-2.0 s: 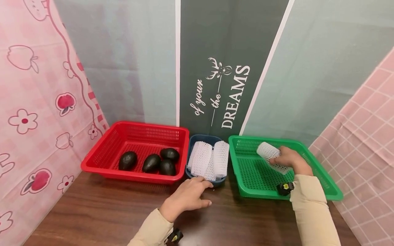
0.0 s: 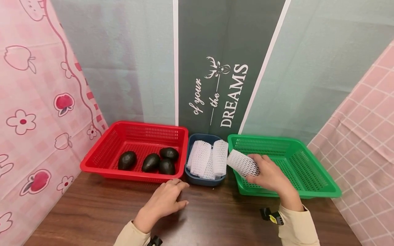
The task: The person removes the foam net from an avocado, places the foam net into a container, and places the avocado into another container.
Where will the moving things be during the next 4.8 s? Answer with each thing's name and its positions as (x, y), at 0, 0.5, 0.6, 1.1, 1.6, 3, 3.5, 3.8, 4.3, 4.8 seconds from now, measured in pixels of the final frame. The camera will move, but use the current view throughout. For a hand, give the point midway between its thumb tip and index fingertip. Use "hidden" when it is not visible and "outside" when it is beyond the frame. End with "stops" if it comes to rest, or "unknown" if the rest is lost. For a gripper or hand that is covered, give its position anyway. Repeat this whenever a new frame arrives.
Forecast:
white foam net sleeve: (243, 165) (229, 169) (227, 170) (216, 176) (209, 181) (200, 195) (199, 197) (201, 194) (202, 193) (204, 192)
dark green avocado: (249, 167) (234, 172) (232, 173) (222, 178) (214, 183) (206, 196) (205, 198) (206, 195) (208, 194) (210, 194)
left hand: (191, 196) (186, 199) (185, 199) (180, 198) (173, 199) (162, 203) (163, 205) (168, 205) (169, 202) (179, 201)
right hand: (253, 168) (238, 172) (236, 173) (226, 178) (219, 184) (210, 199) (209, 200) (211, 197) (212, 197) (220, 197)

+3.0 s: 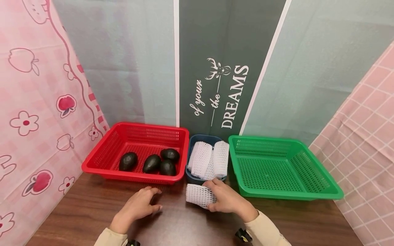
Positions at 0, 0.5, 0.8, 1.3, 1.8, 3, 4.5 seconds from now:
left hand: (163, 204) (163, 206) (168, 205) (169, 203) (179, 202) (191, 193) (199, 202)
right hand: (210, 200) (209, 201) (211, 198) (213, 198) (220, 198) stops

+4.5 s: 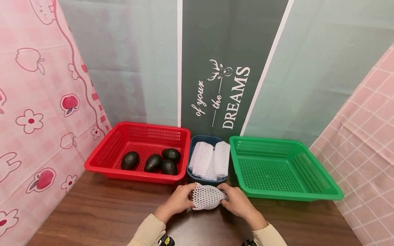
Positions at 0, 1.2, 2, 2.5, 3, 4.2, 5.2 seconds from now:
dark green avocado: (204, 197) (199, 198) (193, 198) (191, 196) (190, 195) (193, 195) (183, 197)
left hand: (200, 201) (199, 201) (193, 200) (193, 198) (194, 197) (199, 200) (187, 200)
right hand: (224, 197) (226, 202) (229, 202) (226, 201) (225, 197) (212, 197) (224, 196)

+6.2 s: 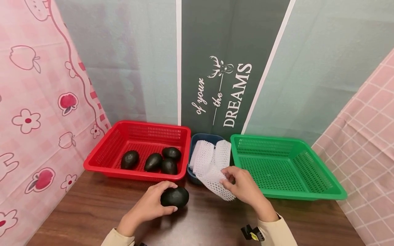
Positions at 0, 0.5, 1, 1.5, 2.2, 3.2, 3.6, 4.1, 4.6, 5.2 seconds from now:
white foam net sleeve: (215, 182) (217, 161) (214, 151) stops
dark green avocado: (175, 197) (169, 198) (165, 198) (164, 197) (157, 190) (146, 169) (143, 164) (145, 167) stops
left hand: (180, 201) (174, 201) (170, 201) (169, 200) (163, 192) (149, 170) (145, 163) (142, 164) (148, 169) (159, 169)
right hand: (226, 180) (231, 153) (229, 147) (228, 154) (219, 165) (196, 173) (191, 175) (190, 177) (196, 176) (215, 177)

